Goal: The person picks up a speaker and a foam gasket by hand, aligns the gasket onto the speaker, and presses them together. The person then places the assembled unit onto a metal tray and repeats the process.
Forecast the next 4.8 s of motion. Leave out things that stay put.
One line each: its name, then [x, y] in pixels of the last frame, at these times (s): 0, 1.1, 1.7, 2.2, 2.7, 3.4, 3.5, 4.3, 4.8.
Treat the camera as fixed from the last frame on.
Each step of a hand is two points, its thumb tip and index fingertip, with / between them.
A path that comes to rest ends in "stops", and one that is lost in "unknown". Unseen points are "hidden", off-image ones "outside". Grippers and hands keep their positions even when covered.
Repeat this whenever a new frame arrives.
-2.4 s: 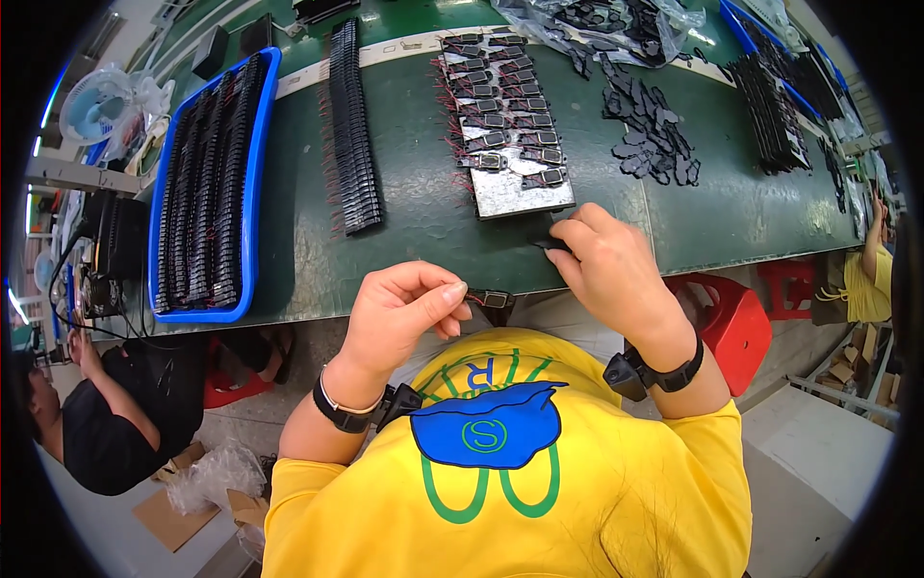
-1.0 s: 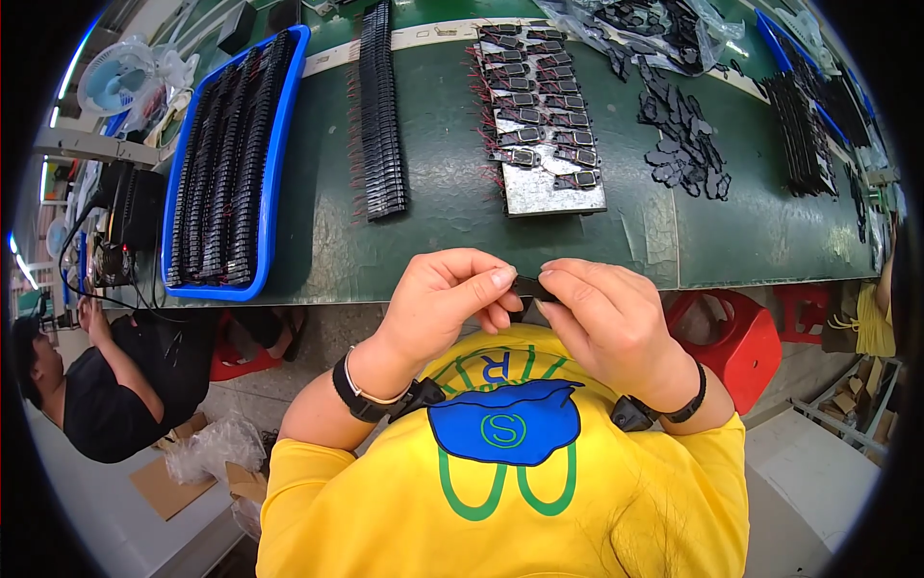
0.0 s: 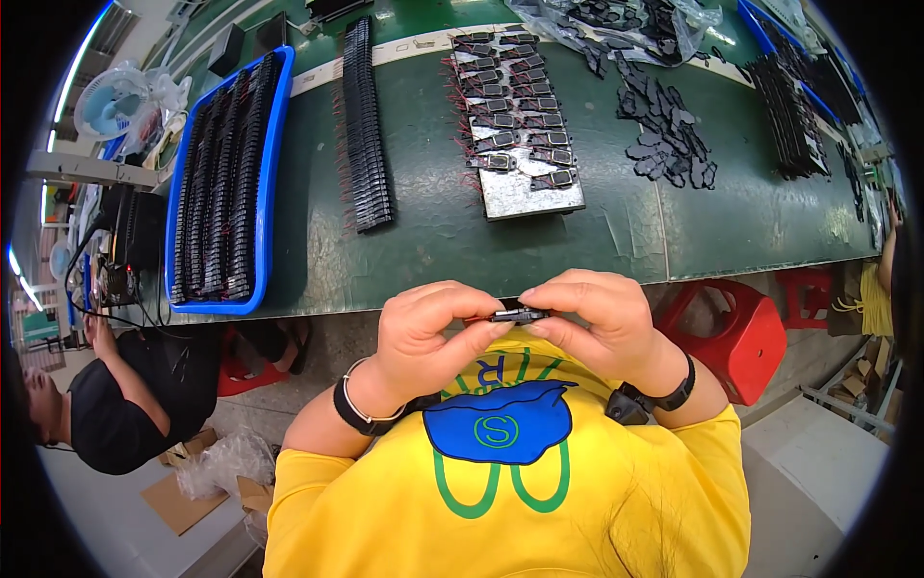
small black speaker with red wires: [515, 315] [519, 296] [504, 320] [441, 335] [383, 266] [371, 230] [380, 231] stops
black foam gasket: [515, 311] [516, 290] [504, 309] [448, 320] [395, 261] [377, 230] hidden hidden hidden
small black speaker with red wires: [497, 162] [497, 162] [497, 162] [497, 162] [497, 162] [503, 161] [511, 164] [476, 278] [503, 275]
left hand: [497, 326]/[494, 311] [495, 308]/[492, 291] [488, 329]/[490, 311] [430, 333]/[430, 320] [395, 277]/[392, 266] [369, 246]/[356, 234] [378, 259]/[369, 244] [460, 264]/[465, 251] [485, 278]/[487, 263]
right hand: [532, 334]/[528, 303] [529, 305]/[534, 286] [494, 327]/[505, 312] [445, 333]/[461, 317] [490, 303]/[490, 288] [521, 184]/[521, 155] [514, 184]/[516, 160] [493, 287]/[501, 267] [515, 288]/[522, 267]

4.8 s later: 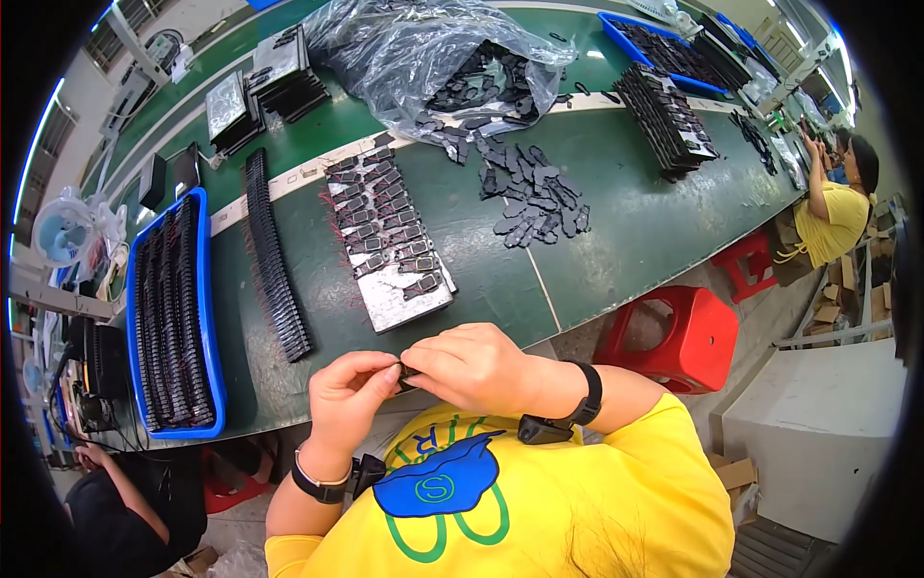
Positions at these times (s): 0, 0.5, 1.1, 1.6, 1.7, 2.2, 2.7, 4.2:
small black speaker with red wires: [406, 371] [410, 377] [428, 373] [431, 377] [432, 377] [423, 380] [422, 372] [408, 386]
left hand: [394, 376]/[392, 364] [395, 378]/[395, 368] [406, 381]/[408, 367] [415, 392]/[416, 380] [417, 391]/[419, 381] [411, 387]/[413, 377] [405, 381]/[408, 362] [379, 382]/[385, 383]
right hand: [418, 380]/[415, 363] [425, 384]/[417, 366] [435, 384]/[426, 361] [437, 387]/[426, 367] [439, 388]/[428, 368] [437, 391]/[432, 373] [441, 385]/[435, 373] [571, 242]/[582, 222]

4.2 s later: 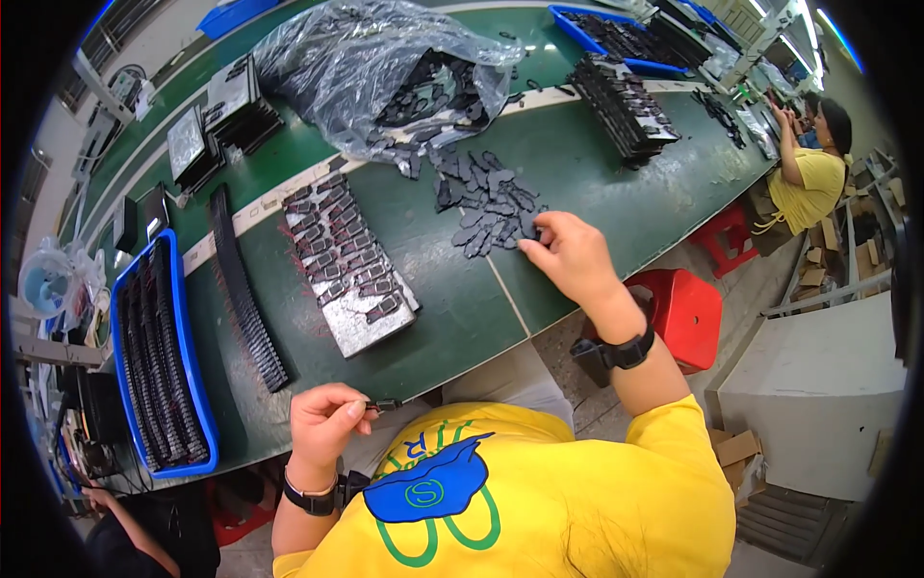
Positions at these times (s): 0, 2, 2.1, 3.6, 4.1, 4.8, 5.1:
black foam gasket: hidden [542, 235] [545, 235] [385, 401] [390, 400] [385, 407] [387, 410]
left hand: [356, 406]/[362, 405] [364, 406]/[369, 402] [364, 406]/[369, 402] [365, 397]/[379, 397] [368, 401]/[381, 400] [382, 420]/[381, 410] [380, 425]/[371, 417]
right hand: [531, 244]/[540, 223] [551, 246]/[550, 232] [555, 246]/[554, 233] [413, 404]/[391, 392] [415, 403]/[393, 390] [414, 408]/[391, 393] [406, 416]/[388, 391]

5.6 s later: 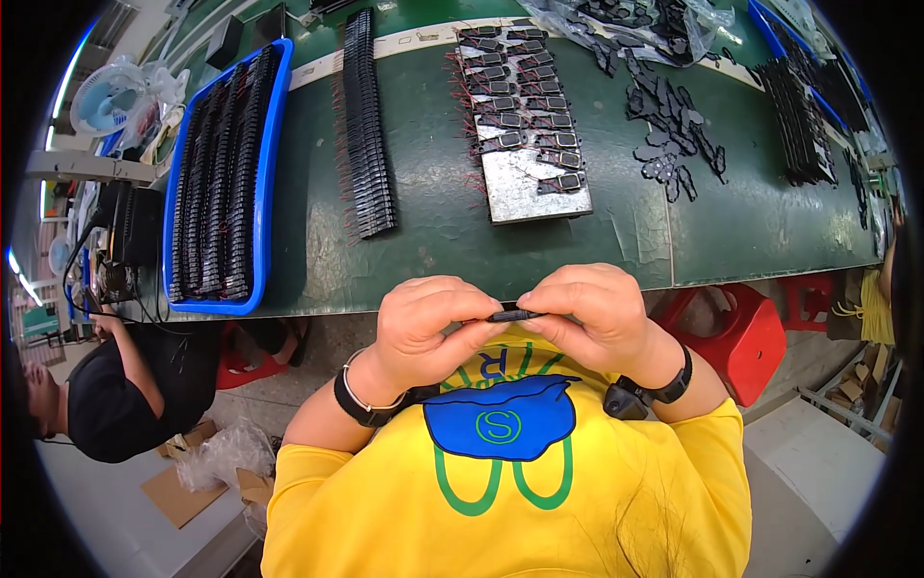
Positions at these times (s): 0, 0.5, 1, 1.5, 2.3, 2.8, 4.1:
small black speaker with red wires: [514, 315] [514, 311] [504, 307] [500, 315] [386, 240] stops
black foam gasket: [514, 312] [514, 308] [504, 304] [500, 311] [386, 239] [381, 236] hidden
small black speaker with red wires: [564, 182] [564, 182] [564, 182] [564, 182] [564, 182] [564, 182] [517, 288]
left hand: [497, 321]/[494, 305] [497, 319]/[496, 298] [484, 316]/[481, 306] [490, 332]/[492, 302] [375, 251]/[368, 244] [372, 248]/[363, 237] [495, 282]/[503, 266]
right hand: [526, 323]/[527, 303] [522, 322]/[524, 302] [513, 324]/[513, 287] [516, 325]/[523, 309] [563, 277]/[575, 274] [590, 218]/[598, 201] [526, 300]/[530, 277]

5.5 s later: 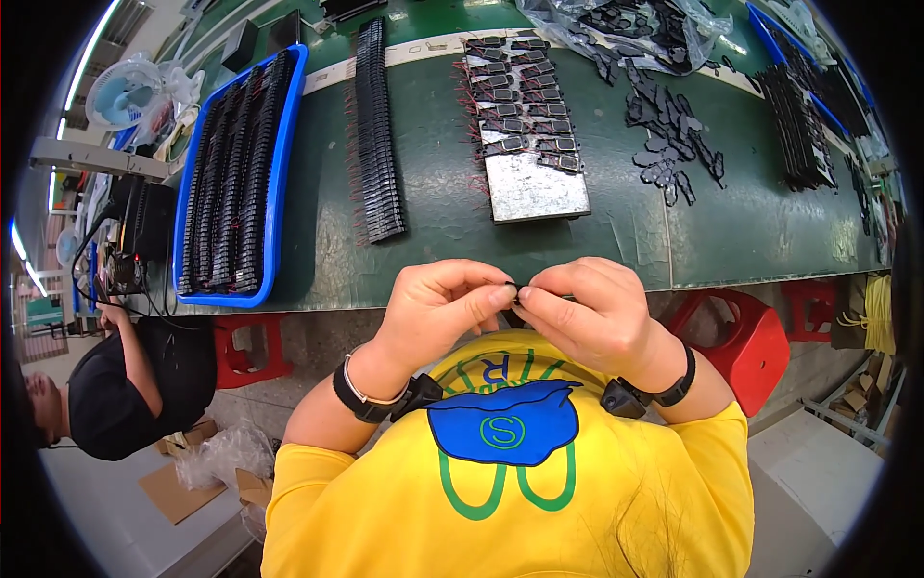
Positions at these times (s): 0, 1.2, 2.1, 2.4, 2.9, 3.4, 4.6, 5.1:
black foam gasket: hidden [694, 200] [706, 224] [704, 232] [703, 226] [562, 289] [520, 290] [518, 295]
left hand: [501, 296]/[510, 281] [463, 275]/[468, 277] [465, 275]/[468, 278] [461, 275]/[465, 275] [474, 266]/[482, 272] [485, 274]/[493, 276] [491, 282]/[507, 284] [495, 293]/[505, 290]
right hand: [531, 308]/[532, 297] [689, 208]/[697, 191] [698, 228]/[708, 204] [708, 243]/[716, 221] [704, 238]/[706, 219] [566, 300]/[561, 270] [538, 304]/[534, 281] [541, 306]/[533, 281]

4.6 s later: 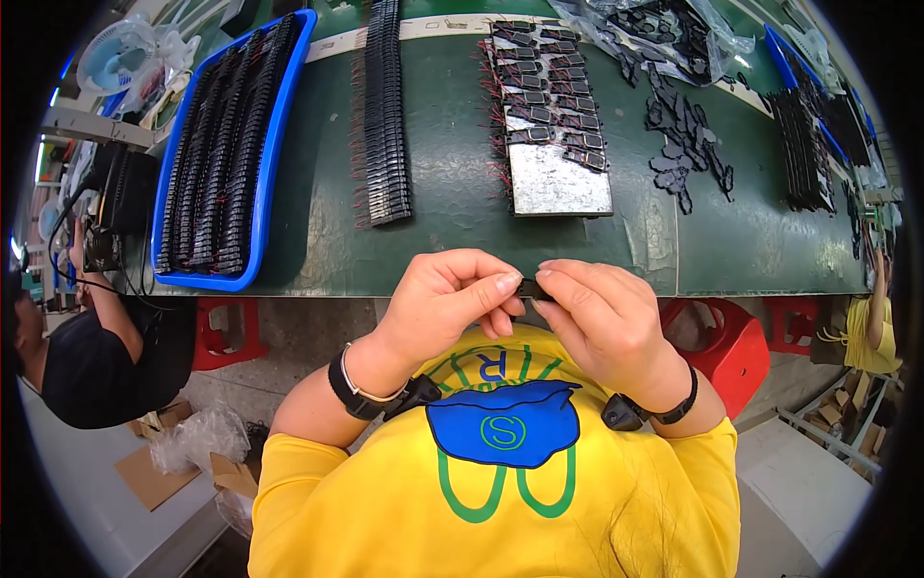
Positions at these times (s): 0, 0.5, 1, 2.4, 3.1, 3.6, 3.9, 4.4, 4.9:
small black speaker with red wires: [530, 290] [531, 295] [528, 304] [518, 314] [426, 251] [394, 221] [385, 224] stops
black foam gasket: [533, 288] [531, 292] [526, 299] [516, 309] [428, 249] [395, 220] [386, 222] hidden hidden
small black speaker with red wires: [588, 159] [588, 159] [588, 159] [588, 159] [588, 159] [586, 161] [601, 173] [524, 281] [523, 289]
left hand: [503, 276]/[517, 279] [506, 289]/[516, 286] [502, 310]/[500, 297] [506, 323]/[502, 295] [423, 267]/[420, 257] [381, 233]/[375, 222] [381, 237]/[373, 218] [495, 288]/[502, 256] [497, 288]/[503, 273]
right hand: [550, 303]/[551, 280] [552, 305]/[550, 280] [541, 308]/[548, 276] [537, 323]/[542, 310] [549, 289]/[551, 276] [607, 176]/[616, 156] [609, 192]/[618, 171] [532, 296]/[546, 266] [530, 303]/[536, 278]

